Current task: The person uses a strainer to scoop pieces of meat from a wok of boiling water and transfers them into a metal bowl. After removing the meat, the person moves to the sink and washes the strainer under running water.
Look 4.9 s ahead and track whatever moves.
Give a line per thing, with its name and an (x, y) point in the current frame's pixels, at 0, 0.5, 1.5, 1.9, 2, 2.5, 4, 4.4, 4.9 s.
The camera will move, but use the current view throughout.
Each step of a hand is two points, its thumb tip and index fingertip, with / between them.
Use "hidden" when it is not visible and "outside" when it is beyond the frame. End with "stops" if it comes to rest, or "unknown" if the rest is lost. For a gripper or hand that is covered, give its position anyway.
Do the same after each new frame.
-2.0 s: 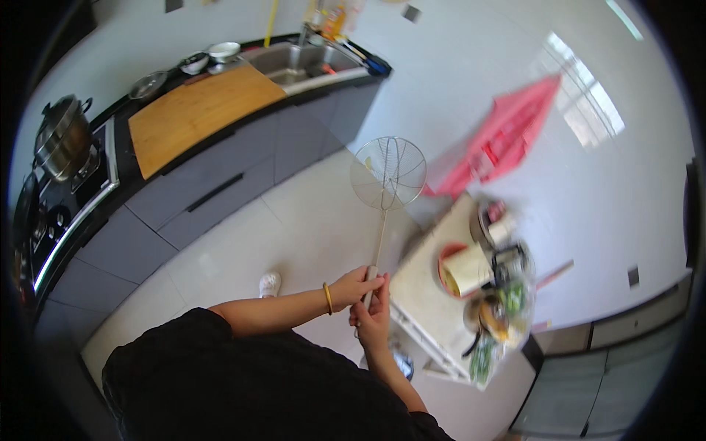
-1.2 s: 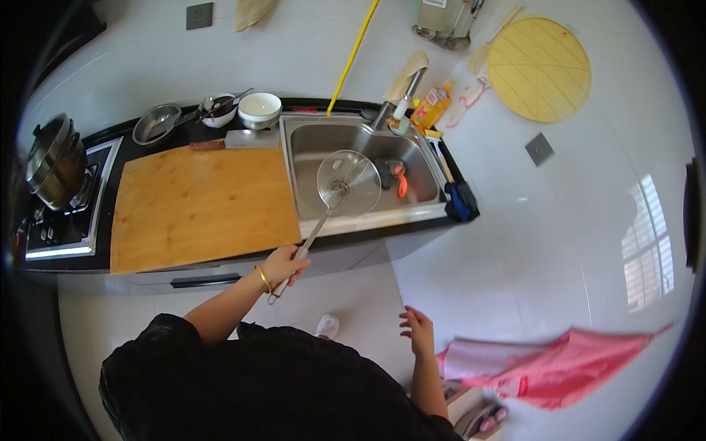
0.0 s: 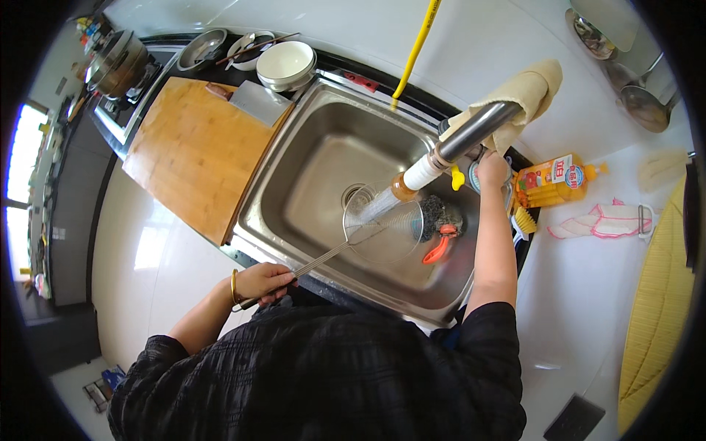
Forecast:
wire skimmer strainer: (370, 227) (352, 233) (356, 220) (362, 213) (363, 211) (366, 216) (346, 221) (340, 221) (341, 216)
green and gray sponge: (475, 176) (475, 176) (544, 187) (582, 168) (587, 163) (582, 161) (368, 197) (359, 195) (369, 201)
left hand: (293, 277)/(294, 289) (271, 274)/(278, 293) (272, 270)/(270, 255) (276, 265)/(274, 248) (275, 263)/(274, 248) (278, 266)/(277, 250) (284, 260)/(276, 250) (278, 262)/(273, 250) (290, 262)/(288, 274)
right hand: (490, 145)/(488, 160) (427, 209)/(421, 216) (550, 195)/(559, 187) (596, 181)/(601, 184) (605, 176)/(604, 180) (602, 164)/(600, 171) (356, 196)/(365, 192) (349, 195)/(361, 192) (365, 209)/(381, 202)

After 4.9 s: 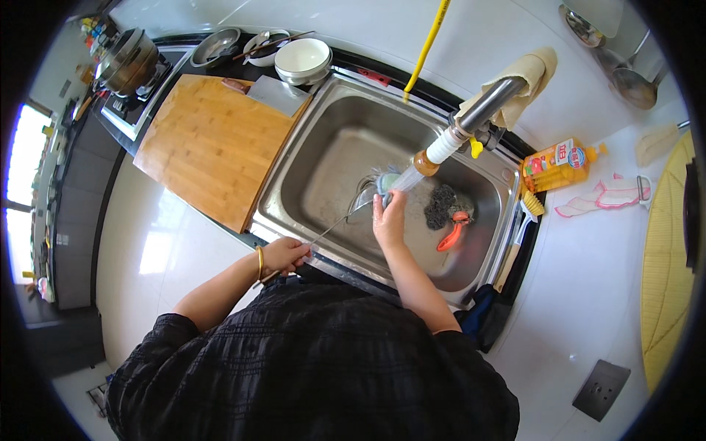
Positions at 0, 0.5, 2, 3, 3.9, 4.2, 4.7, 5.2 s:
wire skimmer strainer: (360, 201) (357, 192) (377, 186) (355, 191) (373, 209) (402, 208) (372, 197) (367, 203)
green and gray sponge: (387, 184) (368, 203) (382, 205) (413, 212) (382, 194) (345, 219) (427, 225) (439, 246)
left hand: (310, 247)/(308, 259) (307, 236)/(308, 253) (338, 219)/(342, 236) (309, 246)/(296, 246) (333, 233)/(319, 227) (348, 229)/(335, 224) (330, 228)/(329, 242) (324, 236)/(329, 256)
right hand: (382, 195)/(397, 188) (374, 209)/(370, 195) (381, 195)/(383, 191) (423, 200)/(417, 200) (378, 196)/(383, 194) (349, 200)/(352, 207) (434, 210)/(432, 217) (359, 191)/(372, 175)

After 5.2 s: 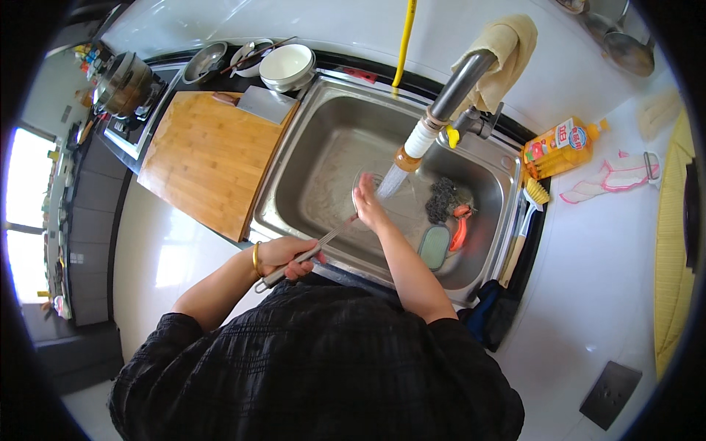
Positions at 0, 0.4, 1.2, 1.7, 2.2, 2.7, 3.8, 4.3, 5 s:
wire skimmer strainer: (357, 204) (373, 184) (385, 181) (356, 198) (369, 199) (360, 201) (363, 194) (357, 188) (374, 191)
left hand: (316, 240)/(323, 260) (331, 233)/(328, 217) (368, 203)/(371, 209) (313, 232)/(318, 227) (312, 218)/(323, 203) (314, 217)/(302, 218) (332, 210)/(324, 209) (322, 209)/(317, 208) (341, 229)/(341, 239)
right hand: (354, 192)/(367, 174) (417, 183)/(400, 178) (413, 195)/(409, 198) (384, 167)/(383, 167) (417, 181)/(411, 180) (397, 184)/(406, 183) (356, 184)/(362, 171) (384, 182)/(395, 173) (358, 209)/(360, 195)

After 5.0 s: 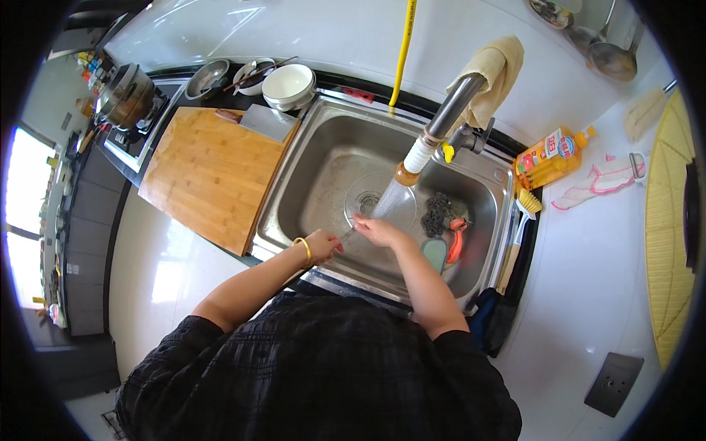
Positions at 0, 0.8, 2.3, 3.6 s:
wire skimmer strainer: (373, 206) (368, 203) (420, 228) (356, 202)
left hand: (341, 243)/(341, 253) (355, 229)/(358, 236) (385, 193)/(396, 211) (322, 186)/(326, 187)
right hand: (357, 224)/(359, 210) (386, 207)/(393, 205) (460, 245)/(444, 246) (434, 216)/(431, 207)

